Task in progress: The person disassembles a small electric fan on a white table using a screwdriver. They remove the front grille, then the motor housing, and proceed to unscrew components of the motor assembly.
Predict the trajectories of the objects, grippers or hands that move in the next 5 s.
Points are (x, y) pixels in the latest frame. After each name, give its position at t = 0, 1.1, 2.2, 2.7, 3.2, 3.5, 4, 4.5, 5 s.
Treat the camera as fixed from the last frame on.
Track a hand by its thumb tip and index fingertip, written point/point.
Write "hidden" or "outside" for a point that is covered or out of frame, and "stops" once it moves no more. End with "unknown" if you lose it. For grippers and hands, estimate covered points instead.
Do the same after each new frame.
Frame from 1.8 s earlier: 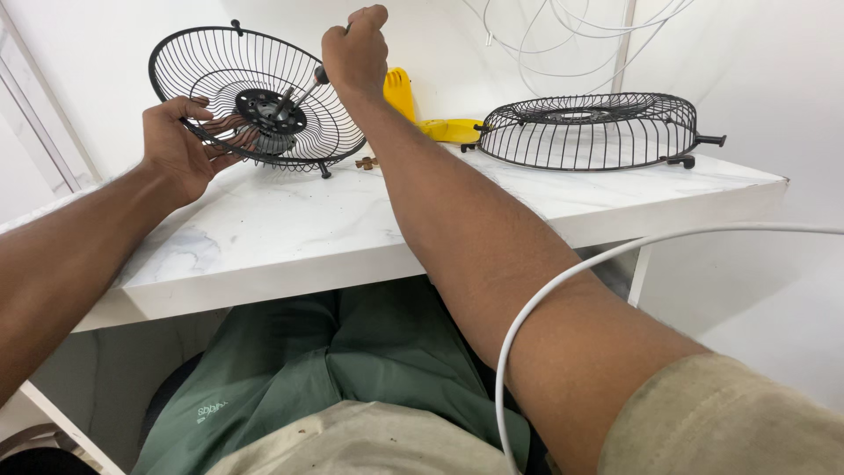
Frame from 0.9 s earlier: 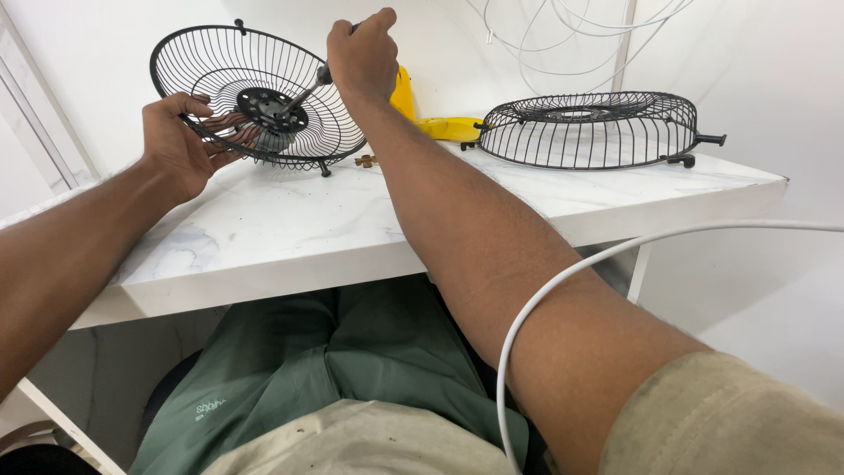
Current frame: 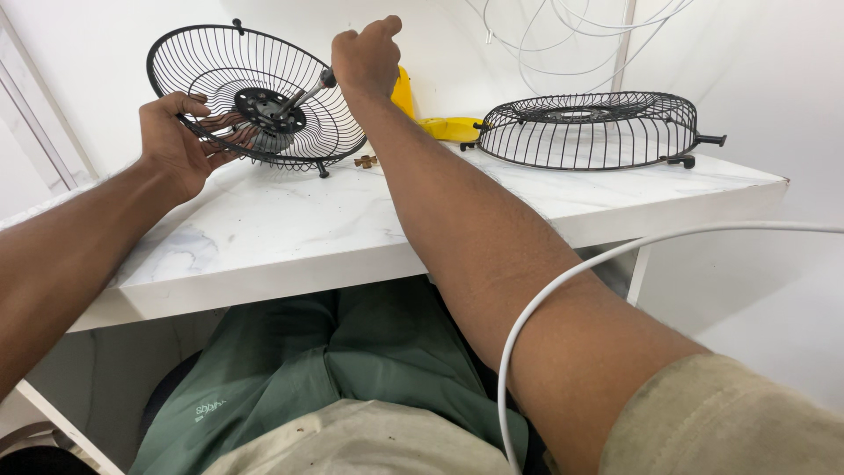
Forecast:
left hand: (201, 109)/(201, 100) (200, 109)/(201, 101) (198, 108)/(201, 100) (198, 109)/(203, 101) (196, 107)/(200, 102) (200, 110)/(204, 102) (196, 105)/(202, 109) (186, 97)/(208, 103) (169, 92)/(194, 97)
right hand: (353, 31)/(384, 27) (334, 38)/(362, 13) (343, 30)/(368, 22) (350, 31)/(377, 31) (345, 27)/(347, 35) (370, 27)/(392, 43) (344, 26)/(366, 16) (345, 37)/(379, 29) (362, 34)/(369, 39)

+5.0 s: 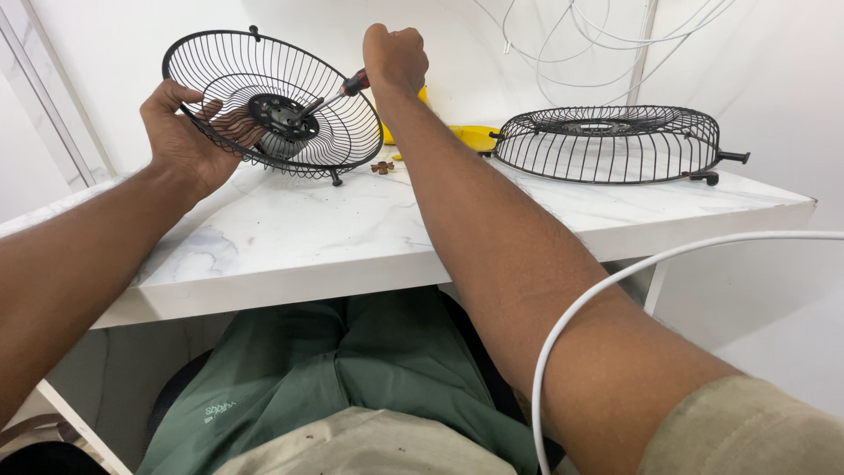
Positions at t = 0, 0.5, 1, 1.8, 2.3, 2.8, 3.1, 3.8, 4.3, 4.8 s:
red and black screwdriver: (352, 86) (342, 81) (324, 59) (320, 65) (322, 68) (333, 76) (334, 78) (320, 67) (308, 70) (313, 68)
left hand: (193, 92)/(215, 98) (191, 93)/(212, 100) (193, 96)/(210, 104) (195, 97)/(211, 105) (195, 96)/(210, 106) (195, 92)/(210, 103) (195, 94)/(212, 102) (193, 93)/(210, 105) (196, 97)/(232, 101) (195, 97)/(237, 101)
right hand: (382, 40)/(388, 45) (367, 32)/(380, 30) (347, 6)/(364, 14) (339, 13)/(356, 20) (340, 11)/(361, 24) (353, 23)/(383, 51) (357, 28)/(382, 60) (348, 35)/(361, 21) (317, 14)/(339, 21) (320, 14)/(338, 19)

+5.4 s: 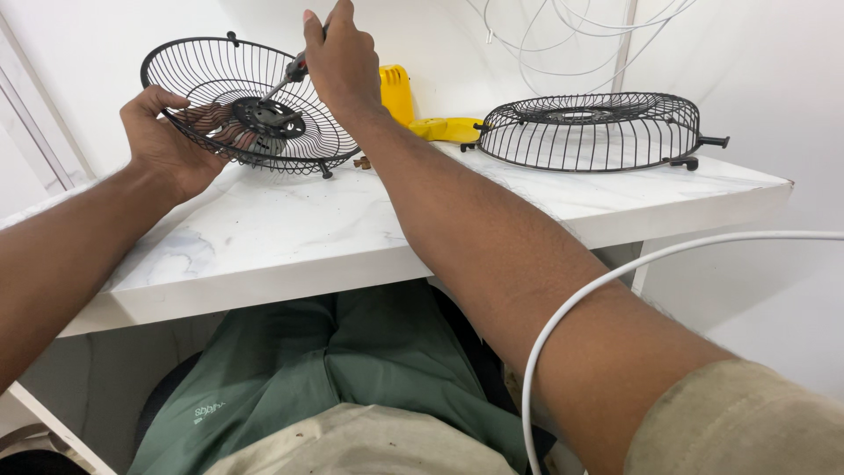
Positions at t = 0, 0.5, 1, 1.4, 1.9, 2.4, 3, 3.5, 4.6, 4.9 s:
left hand: (178, 99)/(216, 103) (179, 97)/(211, 103) (177, 99)/(196, 108) (182, 99)/(204, 105) stops
right hand: (309, 23)/(328, 32) (315, 24)/(338, 22) (333, 39)/(356, 48) (324, 39)/(336, 34) (327, 48)/(342, 31) (317, 33)/(332, 19) (313, 36)/(332, 22) (319, 34)/(338, 15) (305, 36)/(323, 25) (319, 33)/(339, 39)

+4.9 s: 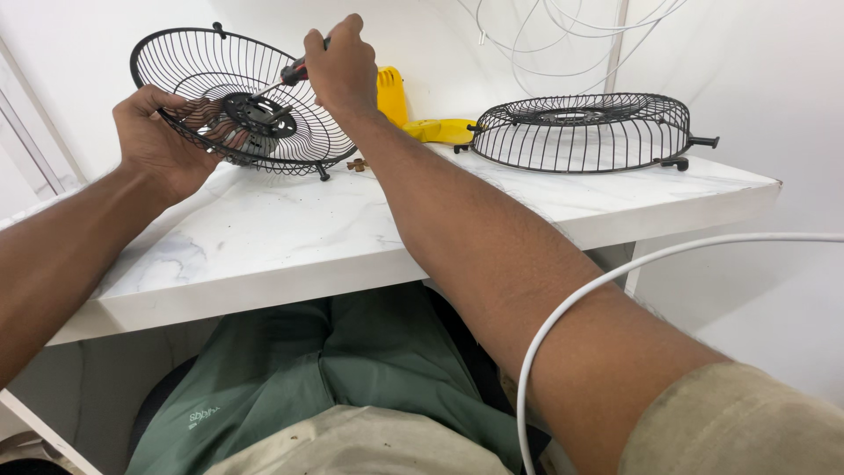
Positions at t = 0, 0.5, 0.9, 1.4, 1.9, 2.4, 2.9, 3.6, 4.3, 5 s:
red and black screwdriver: (293, 74) (299, 69) (295, 64) (293, 68) (295, 71) (299, 77) (324, 91) (322, 83) (331, 91) (331, 96)
grey metal fan motor: (255, 140) (256, 140) (259, 143) (252, 141) (249, 143) (248, 144) (241, 150) stops
left hand: (181, 101)/(191, 102) (184, 102)/(209, 100) (186, 109)/(207, 106) (145, 70)/(214, 104) (214, 141)/(226, 131) (256, 140)/(217, 118) (233, 139)/(212, 139) (249, 139)/(242, 133) (254, 145)/(235, 141) (247, 145)/(233, 139)
right hand: (311, 34)/(332, 40) (314, 33)/(333, 43) (304, 24)/(319, 23) (302, 28)/(322, 24) (306, 32)/(325, 27) (314, 35)/(334, 32) (357, 66)/(384, 73) (357, 39)/(377, 70) (382, 74)/(380, 74) (393, 73)/(383, 81)

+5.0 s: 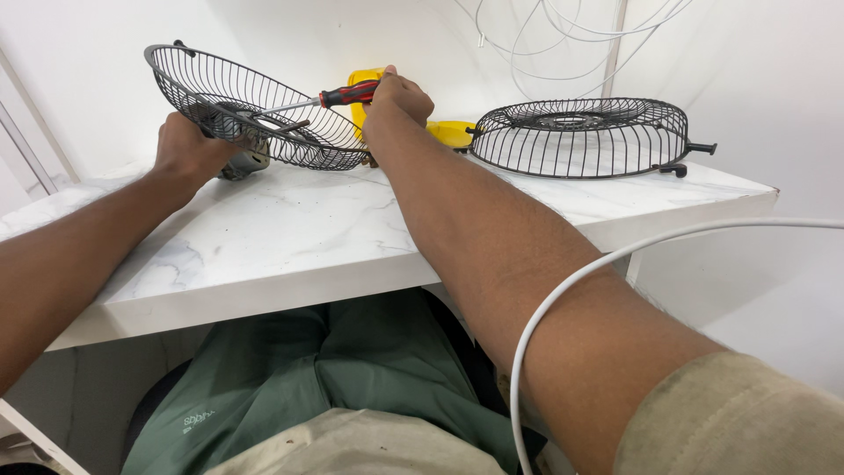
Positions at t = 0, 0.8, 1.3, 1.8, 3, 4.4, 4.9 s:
red and black screwdriver: (332, 96) (328, 97) (329, 98) (328, 98) (328, 102) (322, 91) (320, 84)
left hand: (247, 144)/(233, 138) (247, 140)/(235, 129) (248, 142)/(237, 131) (248, 144)/(239, 127) (247, 139)/(239, 130) (238, 130)/(240, 130) (239, 128)/(242, 126)
right hand: (394, 74)/(384, 83) (395, 78)/(384, 83) (397, 82)/(386, 84) (399, 88)/(388, 88) (382, 73)/(383, 87) (367, 62)/(365, 72) (358, 55)/(381, 51)

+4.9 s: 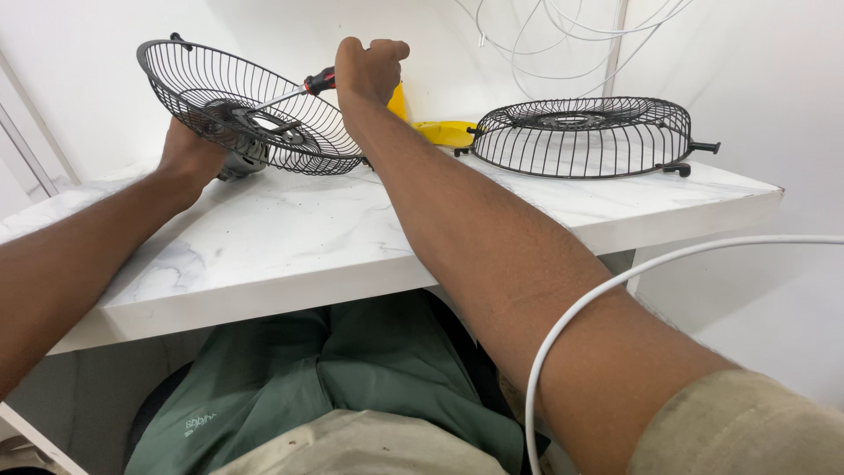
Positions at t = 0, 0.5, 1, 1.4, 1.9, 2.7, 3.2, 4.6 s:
red and black screwdriver: (316, 83) (318, 87) (316, 86) (309, 76) (311, 76) (321, 66) (329, 77) hidden
left hand: (236, 129)/(239, 127) (241, 130)/(233, 129) (251, 132)/(241, 131) (241, 136)/(242, 126) (234, 127)/(243, 123) (235, 141)/(243, 126) (277, 136)/(259, 125) (270, 150)/(243, 148)
right hand: (354, 54)/(378, 49) (355, 58)/(364, 60) (352, 53)/(374, 52) (341, 33)/(362, 28) (347, 36)/(358, 39) (365, 28)/(378, 22) (378, 33)/(378, 34) (383, 120)/(390, 99)

